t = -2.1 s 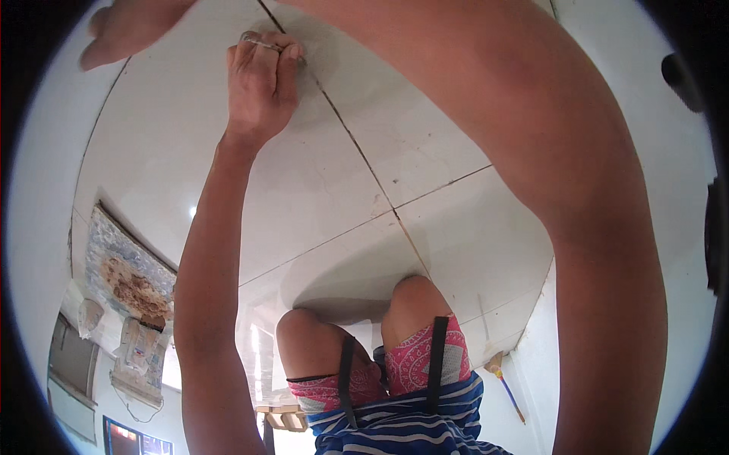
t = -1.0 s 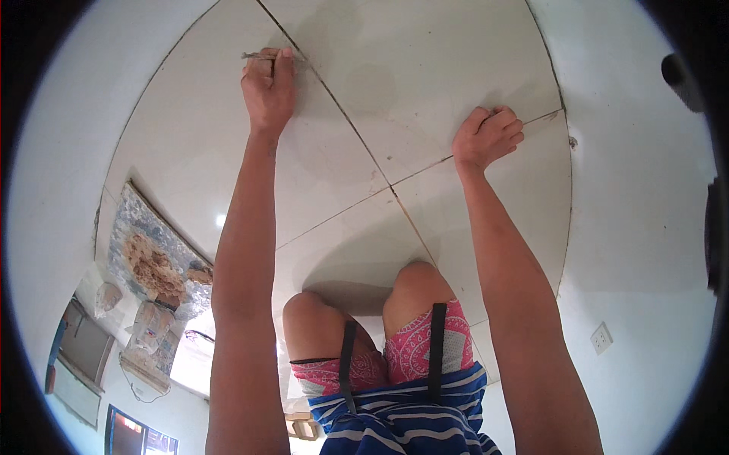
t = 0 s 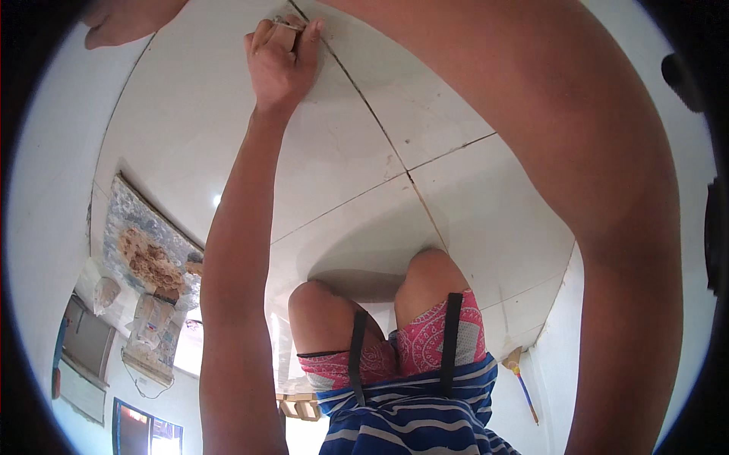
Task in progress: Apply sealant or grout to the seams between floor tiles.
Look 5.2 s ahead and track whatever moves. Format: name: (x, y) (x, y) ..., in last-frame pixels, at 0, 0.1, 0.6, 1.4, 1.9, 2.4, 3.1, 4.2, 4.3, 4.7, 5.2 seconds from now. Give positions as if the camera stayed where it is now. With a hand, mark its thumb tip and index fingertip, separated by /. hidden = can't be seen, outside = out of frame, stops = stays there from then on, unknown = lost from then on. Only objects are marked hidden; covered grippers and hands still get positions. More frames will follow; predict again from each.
long metal nail: (295, 28) (294, 28) (286, 28) (264, 15) (283, 34) (276, 30) (274, 27) (278, 33) (279, 30) (266, 17) (271, 26)
left hand: (314, 36)/(309, 37) (313, 31)/(308, 34) (304, 21)/(305, 21) (290, 7)/(286, 15) (310, 28)/(308, 37) (300, 24)/(298, 43) (301, 23)/(300, 45) (307, 28)/(308, 47) (305, 24)/(306, 42) (289, 7)/(291, 23) (302, 17)/(304, 31)
right hand: (138, 38)/(119, 3) (229, 54)/(203, 37) (517, 110)/(528, 112) (503, 103)/(517, 107) stops

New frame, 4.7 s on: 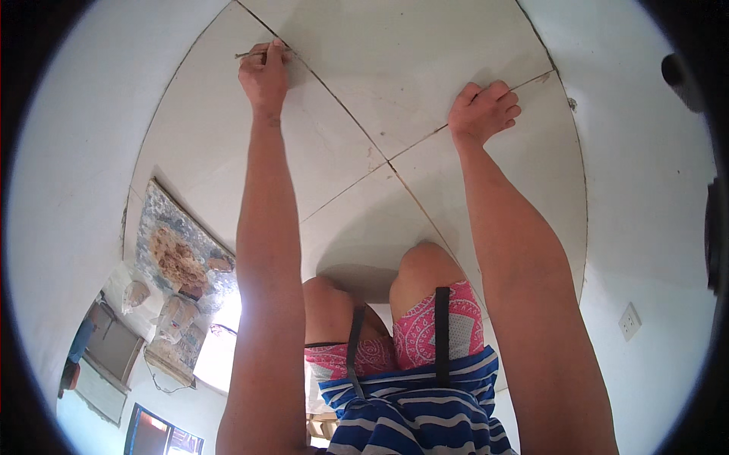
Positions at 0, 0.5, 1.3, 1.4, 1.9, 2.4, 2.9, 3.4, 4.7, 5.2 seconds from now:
long metal nail: (261, 52) (265, 59) (266, 71) (272, 73) (298, 81) (290, 74) (269, 67) (323, 102) (339, 89) (331, 88)
left hand: (276, 42)/(281, 55) (287, 49)/(292, 60) (283, 59)/(285, 56) (289, 64)/(290, 60) (309, 74)/(309, 74) (304, 69)/(304, 72) (282, 56)/(286, 56) (326, 91)/(328, 75) (346, 86)/(336, 63) (333, 80)/(324, 64)

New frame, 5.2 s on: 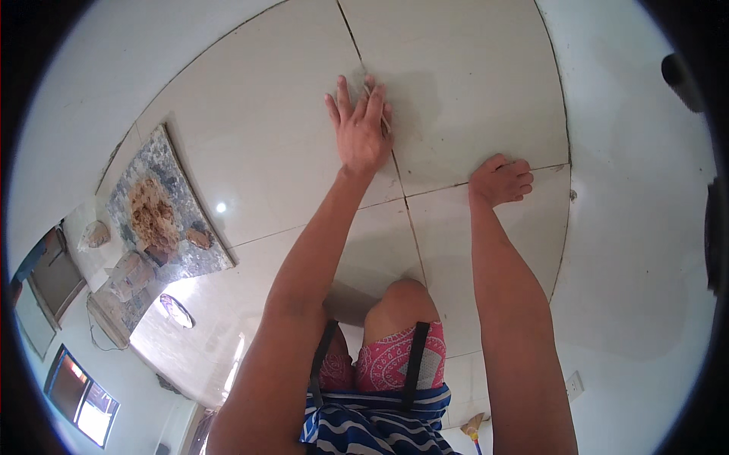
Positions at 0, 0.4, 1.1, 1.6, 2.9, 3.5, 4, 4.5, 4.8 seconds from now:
long metal nail: (378, 109) (334, 95) (306, 124) (288, 145) stops
left hand: (382, 103)/(380, 84) (334, 80)/(325, 61) (285, 154)/(263, 130) (404, 202)/(364, 176) (546, 65)/(533, 51) (543, 42)/(533, 14) (427, 179)/(408, 144) (480, 187)/(460, 147) (574, 135)/(564, 120)

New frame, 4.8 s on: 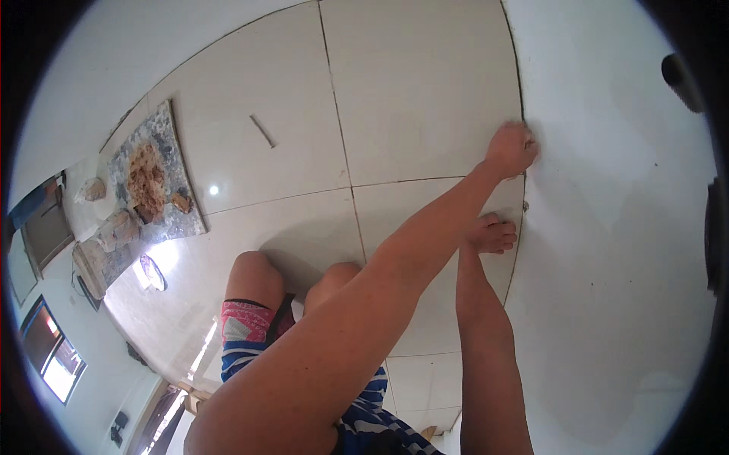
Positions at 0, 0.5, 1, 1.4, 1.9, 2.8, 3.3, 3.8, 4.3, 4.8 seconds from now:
long metal nail: (263, 131) (263, 131) (263, 131) (263, 131) (263, 131) (270, 129) (350, 148) (398, 165) (398, 155) (388, 163)
left hand: (534, 150)/(527, 136) (456, 190)/(448, 160) (333, 167)/(384, 174) (286, 183)/(296, 177) (294, 216)/(296, 207) (264, 141)/(276, 126) (354, 159)/(355, 148) (401, 170)/(400, 168) (397, 161)/(394, 162) (388, 165)/(387, 166)
right hand: (497, 218)/(506, 225) (506, 223)/(512, 231) (372, 196)/(378, 173) (395, 220)/(391, 197) (505, 200)/(519, 184) (498, 272)/(499, 281) (496, 272)/(497, 283) (493, 259)/(496, 272) (489, 249)/(492, 261) (489, 250)/(493, 264)

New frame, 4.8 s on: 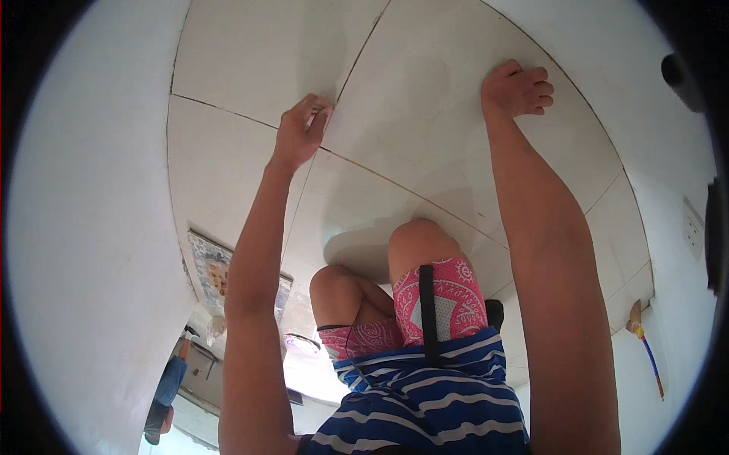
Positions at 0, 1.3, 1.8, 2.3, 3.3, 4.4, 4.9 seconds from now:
long metal nail: (320, 107) (315, 108) (320, 120) (313, 112) (310, 111) (309, 120) (327, 109)
right hand: (514, 66)/(536, 76) (517, 64)/(539, 75) (519, 64)/(540, 73) (515, 65)/(534, 73) (515, 64)/(538, 72) (522, 63)/(548, 73) (523, 62)/(548, 66)

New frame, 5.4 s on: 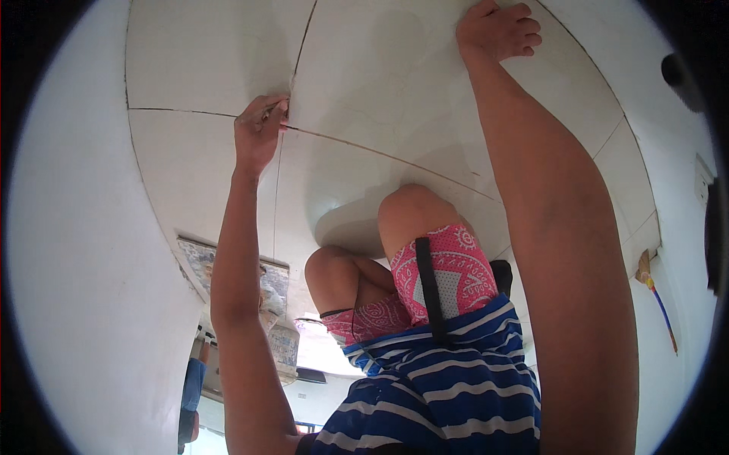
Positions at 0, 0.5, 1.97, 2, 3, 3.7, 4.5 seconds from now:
long metal nail: (271, 113) (271, 139) (271, 90) (270, 101) (272, 97) (266, 125) (269, 93)
left hand: (279, 104)/(285, 101) (279, 129)/(280, 123) (285, 93)/(287, 97) (285, 99)/(288, 102) (286, 96)/(289, 94) (280, 117)/(283, 117) (285, 86)/(288, 80)

